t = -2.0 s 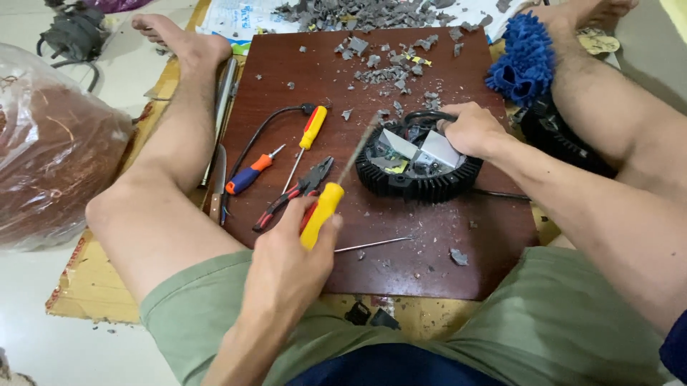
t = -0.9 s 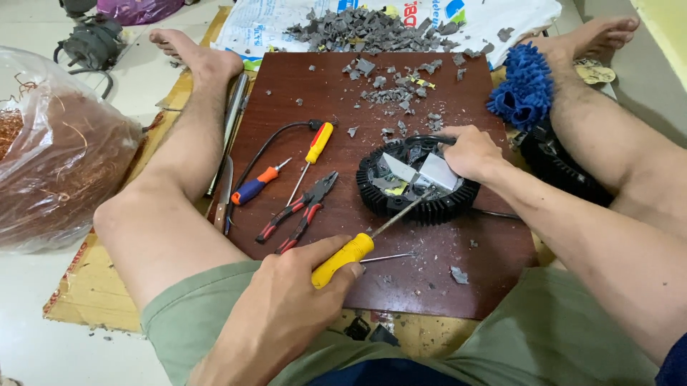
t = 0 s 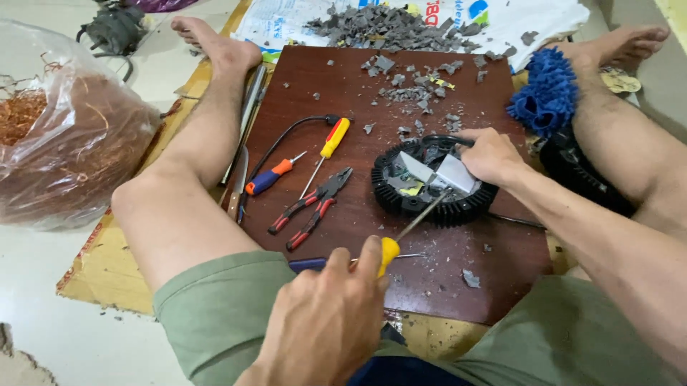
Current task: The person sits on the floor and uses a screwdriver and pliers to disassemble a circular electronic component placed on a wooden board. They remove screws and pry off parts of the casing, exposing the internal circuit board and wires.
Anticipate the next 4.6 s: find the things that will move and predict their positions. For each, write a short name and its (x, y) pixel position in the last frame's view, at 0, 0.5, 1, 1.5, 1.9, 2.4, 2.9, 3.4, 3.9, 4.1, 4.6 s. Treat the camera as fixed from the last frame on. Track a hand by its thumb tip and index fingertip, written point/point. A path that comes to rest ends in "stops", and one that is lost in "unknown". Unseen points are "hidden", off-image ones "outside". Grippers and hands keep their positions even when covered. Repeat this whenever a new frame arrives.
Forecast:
large yellow and red screwdriver: (390, 248) (386, 265) (379, 245) (363, 232) (356, 228) (361, 232) (365, 244) (363, 246) (360, 243) (361, 238) (371, 244)
round black finned housing with circuit board: (435, 180) (436, 181) (435, 173) (435, 169) (436, 167) (437, 166) (436, 167) (436, 168) (433, 168) stops
left hand: (381, 283)/(372, 239) (373, 266)/(375, 282) (366, 234)/(376, 264) (346, 231)/(347, 233) (346, 251)/(329, 236) (356, 256)/(334, 247) (366, 264)/(336, 259) (349, 248)/(338, 264) (342, 241)/(331, 273) (355, 269)/(330, 255) (367, 265)/(345, 263)
right hand: (461, 144)/(451, 138) (472, 148)/(447, 134) (472, 143)/(458, 129) (482, 148)/(472, 124) (484, 151)/(475, 123) (481, 147)/(473, 124) (486, 153)/(473, 124) (484, 154)/(475, 123) (484, 152)/(474, 122) stops

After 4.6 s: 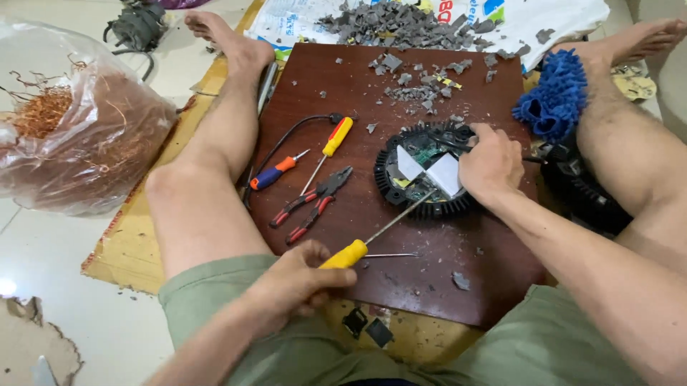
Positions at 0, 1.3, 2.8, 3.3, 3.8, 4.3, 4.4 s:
left hand: (353, 268)/(334, 264) (343, 262)/(327, 256) (339, 266)/(315, 259) (341, 274)/(323, 261) (343, 276)/(319, 261) (338, 262)/(315, 265) (336, 248)/(316, 275)

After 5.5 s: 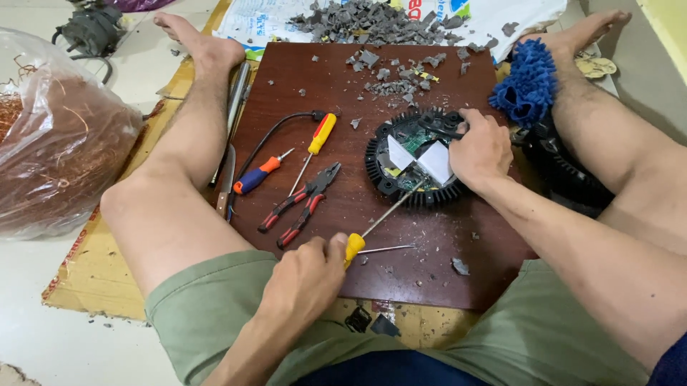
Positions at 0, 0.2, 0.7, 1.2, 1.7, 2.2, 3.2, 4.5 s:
large yellow and red screwdriver: (356, 241) (354, 238) (359, 241) (363, 242) (360, 234) (361, 237) (356, 227) (327, 218)
left hand: (347, 242)/(330, 260) (353, 261)/(329, 252) (357, 268)/(330, 260) (364, 270)/(336, 260) (350, 237)/(351, 248) (346, 227)/(354, 252) (348, 239)/(338, 242) (312, 222)/(317, 242)

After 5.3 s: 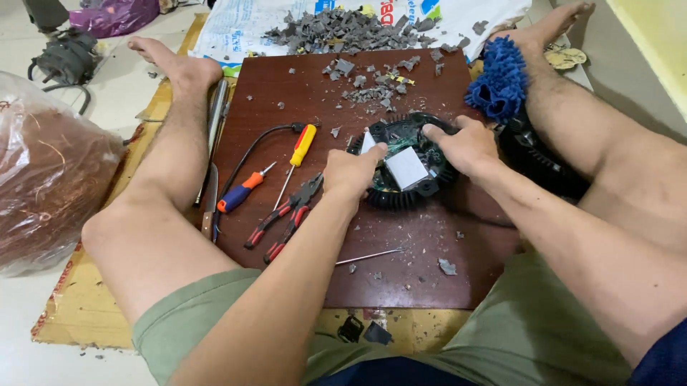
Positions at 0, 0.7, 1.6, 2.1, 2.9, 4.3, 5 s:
large yellow and red screwdriver: (317, 218) (336, 200) stops
red and black pliers: (291, 210) (291, 210) (291, 210) (297, 207) (370, 172) (360, 235) (389, 200)
round black finned housing with circuit board: (406, 161) (403, 170) (403, 162) (416, 167) (415, 183) (421, 224) (420, 200)
left hand: (385, 147)/(358, 163) (384, 166)/(370, 165) (323, 225)/(313, 224) (305, 223)/(286, 210) (349, 181)/(353, 163) (409, 204)/(378, 224) (410, 200)/(389, 216)
right hand: (431, 125)/(447, 131) (430, 138)/(443, 141) (431, 132)/(453, 131) (442, 133)/(460, 138) (430, 146)/(441, 143) (402, 161)/(414, 144) (449, 153)/(449, 154)

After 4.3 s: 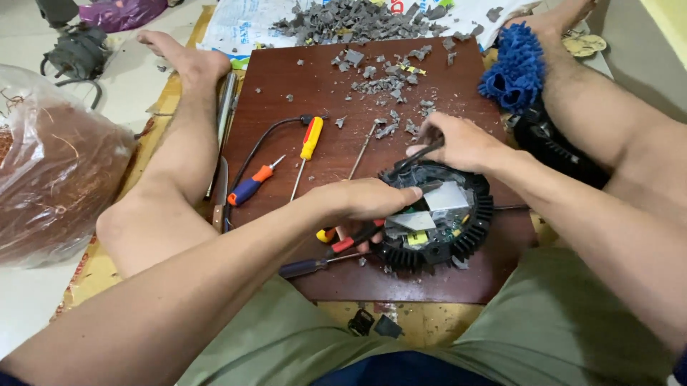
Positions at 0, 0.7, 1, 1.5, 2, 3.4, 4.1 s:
red and black pliers: (370, 227) (400, 192) (400, 196) (331, 223) (350, 227) (356, 169) (346, 217)
round black finned housing with circuit board: (432, 217) (431, 192) (433, 193) (424, 189) (421, 189) (418, 169) (414, 179)
left hand: (420, 196)/(388, 216) (421, 192)/(400, 209) (429, 197)/(408, 210) (353, 221)/(346, 202) (341, 238)/(344, 207) (353, 185)/(343, 186) (335, 228)/(336, 209)
right hand: (412, 152)/(425, 135) (461, 143)/(461, 145) (477, 144)/(467, 151) (473, 144)/(467, 148) (474, 145)/(469, 152) (452, 119)/(456, 130) (416, 157)/(440, 123)

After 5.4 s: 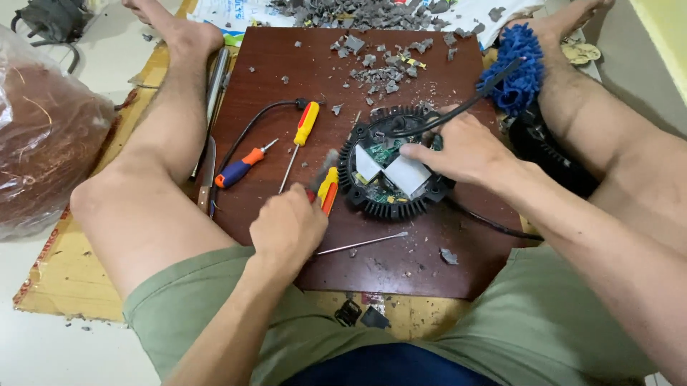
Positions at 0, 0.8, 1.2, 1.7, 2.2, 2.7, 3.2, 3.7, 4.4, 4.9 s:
red and black pliers: (313, 191) (337, 238) (333, 223) (337, 200) (351, 185) (344, 191) (355, 194) (358, 213) (348, 231) (299, 185)
left hand: (318, 205)/(302, 207) (355, 241)/(344, 249) (337, 247)/(338, 248) (350, 217)/(341, 213) (354, 206)/(342, 201) (365, 212)/(354, 210) (372, 218)/(359, 214) (369, 227)/(355, 224) (349, 241)/(333, 242) (303, 188)/(288, 189)
right hand: (399, 153)/(422, 150) (380, 181)/(408, 147) (390, 188)/(416, 151) (437, 125)/(445, 115) (435, 123)/(437, 132) (440, 122)/(441, 129) (444, 125)/(442, 126) (433, 118)/(433, 122) (419, 172)/(436, 148) (341, 176)/(352, 174)

